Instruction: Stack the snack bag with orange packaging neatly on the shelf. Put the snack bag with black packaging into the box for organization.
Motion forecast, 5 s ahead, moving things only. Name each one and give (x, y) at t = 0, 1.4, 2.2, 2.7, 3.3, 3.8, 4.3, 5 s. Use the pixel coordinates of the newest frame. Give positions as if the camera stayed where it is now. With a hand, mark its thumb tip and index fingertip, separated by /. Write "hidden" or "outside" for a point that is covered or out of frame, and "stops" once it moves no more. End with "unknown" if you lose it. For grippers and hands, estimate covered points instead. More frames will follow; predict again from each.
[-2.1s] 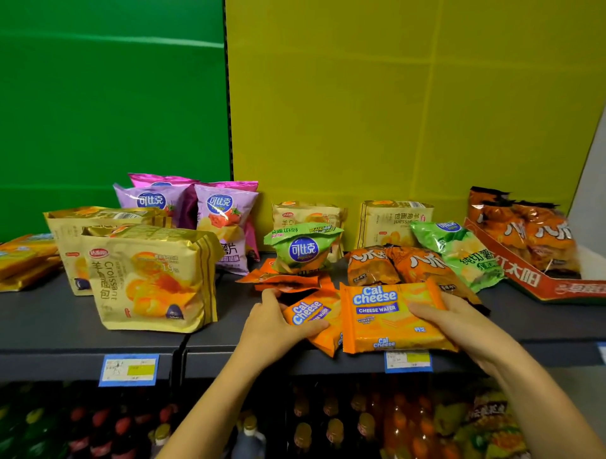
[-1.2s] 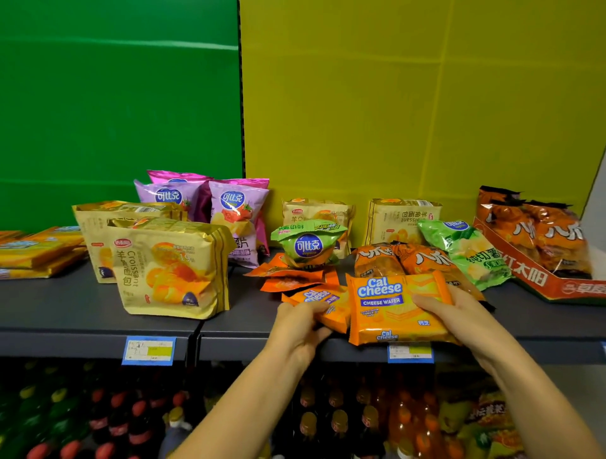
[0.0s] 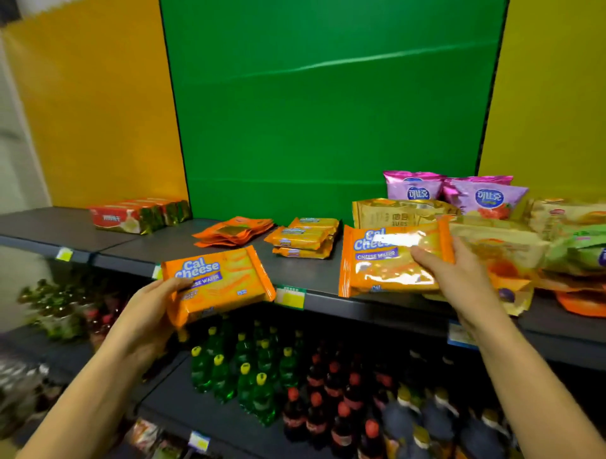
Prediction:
orange Cal Cheese wafer pack: (218, 284) (303, 232) (302, 231) (301, 229) (286, 230) stops
orange Cal Cheese wafer pack: (396, 257) (318, 216) (316, 215) (316, 215) (316, 215) hidden hidden hidden
left hand: (194, 279)/(199, 280) (291, 219)/(285, 219) (295, 227)/(301, 225) (290, 225)/(292, 223) (305, 218)/(315, 224) (493, 330)/(490, 328) outside outside
right hand: (410, 246)/(414, 235) (327, 209)/(336, 211) (313, 222)/(319, 226) (313, 215)/(321, 228) (408, 261)/(403, 256) outside outside outside

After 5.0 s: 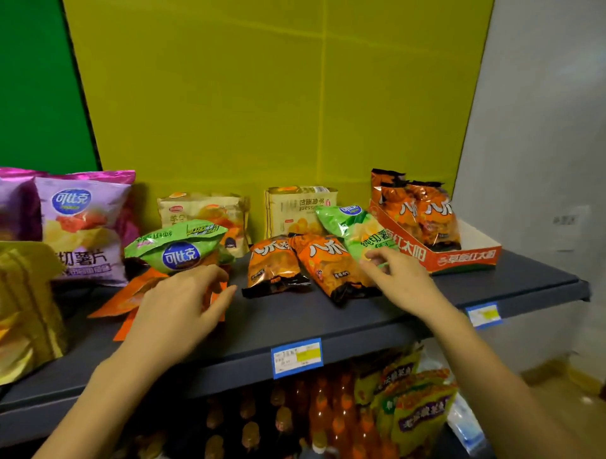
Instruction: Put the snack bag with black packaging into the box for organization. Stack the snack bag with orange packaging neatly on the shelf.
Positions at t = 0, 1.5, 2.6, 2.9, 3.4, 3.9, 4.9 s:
black and orange snack bag: (275, 266) (346, 180) (423, 223) stops
black and orange snack bag: (332, 267) (482, 178) (469, 212) (465, 220) (457, 220) (457, 220) hidden
flat orange snack stick packet: (133, 295) (133, 295) (133, 295) (133, 295) (133, 295) (133, 295) (178, 279)
flat orange snack stick packet: (137, 322) (137, 322) (137, 322) (137, 322) (137, 322) (137, 322) (228, 294)
left hand: (240, 287)/(230, 282) (371, 189)/(336, 182) (447, 231)/(413, 225) (440, 229)/(417, 220) (427, 226)/(409, 232) (235, 285)/(219, 292) (168, 272)/(157, 287)
right hand: (358, 259)/(362, 253) (470, 180)/(470, 169) (475, 222)/(470, 203) (473, 231)/(457, 212) (491, 201)/(500, 215) (367, 237)/(363, 244) (249, 266)/(255, 279)

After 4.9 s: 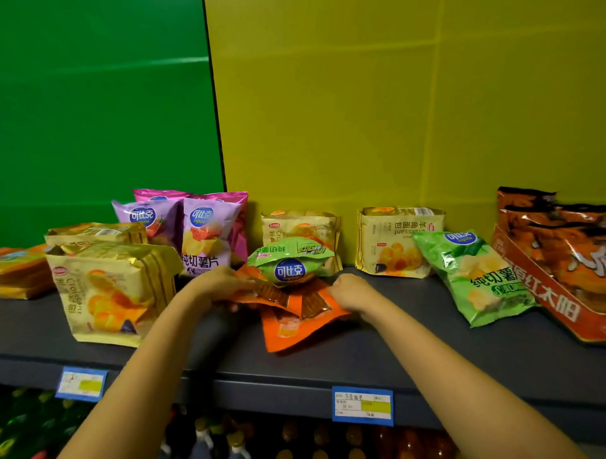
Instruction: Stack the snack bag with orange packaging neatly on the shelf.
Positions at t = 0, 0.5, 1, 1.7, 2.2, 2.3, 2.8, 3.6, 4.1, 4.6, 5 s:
flat orange snack stick packet: (263, 292) (240, 266) (76, 324) hidden outside outside outside outside outside outside outside
flat orange snack stick packet: (303, 314) (410, 282) (392, 239) outside outside outside outside outside outside outside outside
left hand: (256, 284)/(245, 297) (229, 260)/(213, 259) (20, 364)/(28, 356) unknown
right hand: (329, 289)/(333, 304) (437, 243)/(435, 246) (436, 211)/(428, 206) outside outside outside outside outside outside outside outside

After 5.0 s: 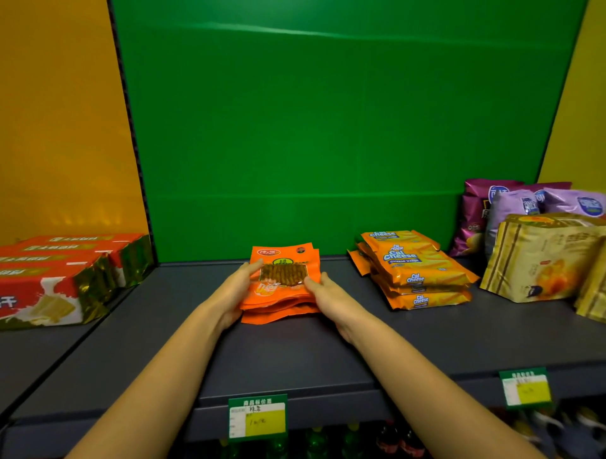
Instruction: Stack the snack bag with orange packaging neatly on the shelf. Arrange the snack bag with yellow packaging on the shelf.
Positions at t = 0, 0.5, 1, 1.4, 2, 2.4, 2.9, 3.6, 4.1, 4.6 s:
flat orange snack stick packet: (279, 298) (296, 295) hidden hidden hidden hidden hidden hidden hidden hidden
flat orange snack stick packet: (282, 274) (299, 273) stops
yellow croissant bag: (595, 282) (595, 282) (595, 282) (595, 282) (595, 282) outside (595, 281) outside outside outside
yellow croissant bag: (540, 257) (540, 257) (540, 257) (540, 257) (540, 257) (540, 257) (547, 256) outside outside outside
left hand: (266, 259)/(268, 265) (293, 245)/(290, 243) (590, 344)/(569, 345) outside outside (589, 269)/(533, 248) outside/(515, 246) outside outside outside
right hand: (304, 272)/(323, 267) (451, 285)/(438, 258) outside outside outside outside outside outside outside outside

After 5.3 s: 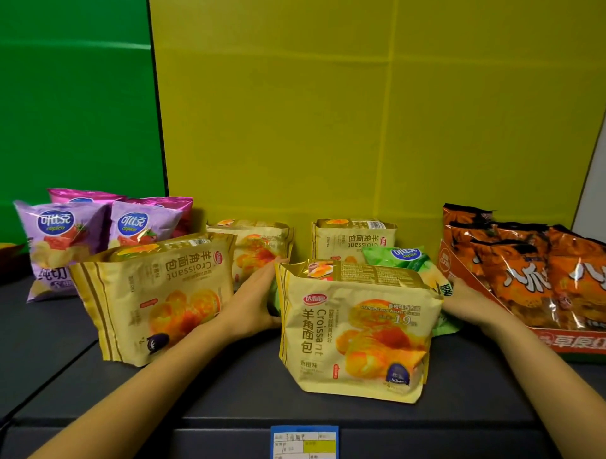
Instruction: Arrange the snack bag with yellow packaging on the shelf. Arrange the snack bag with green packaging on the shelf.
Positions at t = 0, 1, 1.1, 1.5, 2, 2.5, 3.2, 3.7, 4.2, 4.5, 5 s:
green Copico chip bag: (276, 293) (251, 155) (210, 124) outside outside outside (4, 282) (15, 295) (18, 281) (23, 283) (28, 275)
green Copico chip bag: (417, 279) (420, 175) (418, 148) (289, 119) (33, 145) (24, 257) (98, 273) (93, 277) (94, 277) (96, 278) (90, 283)
left hand: (295, 320)/(291, 262) (264, 176)/(237, 147) (227, 147)/(203, 123) outside outside outside outside outside outside outside outside
right hand: (402, 299)/(425, 282) (406, 205)/(452, 174) (399, 180)/(446, 148) (264, 151)/(321, 118) outside/(84, 164) outside/(62, 246) (72, 290)/(129, 267) (66, 289)/(127, 267) (63, 289)/(129, 270) (67, 292)/(130, 272) (67, 293)/(125, 274)

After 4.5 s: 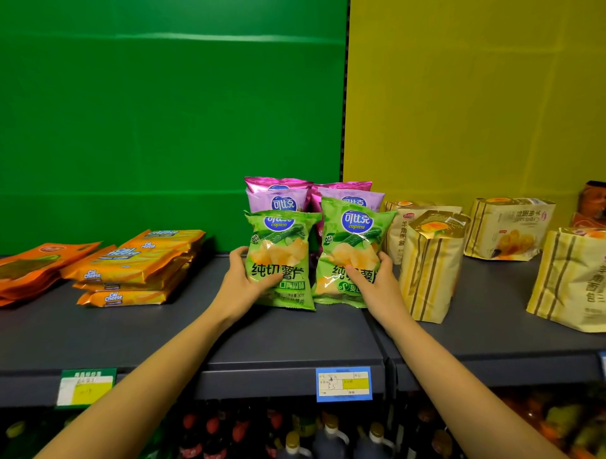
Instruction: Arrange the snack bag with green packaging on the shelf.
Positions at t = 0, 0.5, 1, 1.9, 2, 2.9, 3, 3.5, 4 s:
yellow croissant bag: (572, 278) (572, 278) (572, 278) (572, 278) (572, 278) (587, 260) (574, 255) (521, 244) (518, 244)
yellow croissant bag: (433, 266) (433, 266) (433, 266) (433, 266) (433, 266) (439, 252) (437, 249) (438, 244) (444, 243)
green Copico chip bag: (280, 259) (278, 253) (277, 253) (270, 252) stops
left hand: (283, 273)/(256, 245) (280, 273)/(264, 255) (280, 268)/(258, 246) (393, 260)/(373, 227) (438, 275)/(395, 230) (458, 244)/(411, 233) (443, 244)/(416, 233) (443, 248)/(406, 227) (461, 250)/(408, 223)
right hand: (348, 263)/(375, 246) (347, 264)/(370, 248) (345, 261)/(378, 239) (459, 301)/(473, 253) (513, 293)/(529, 250) outside outside/(596, 243) (555, 254)/(549, 239) (554, 246)/(555, 235)

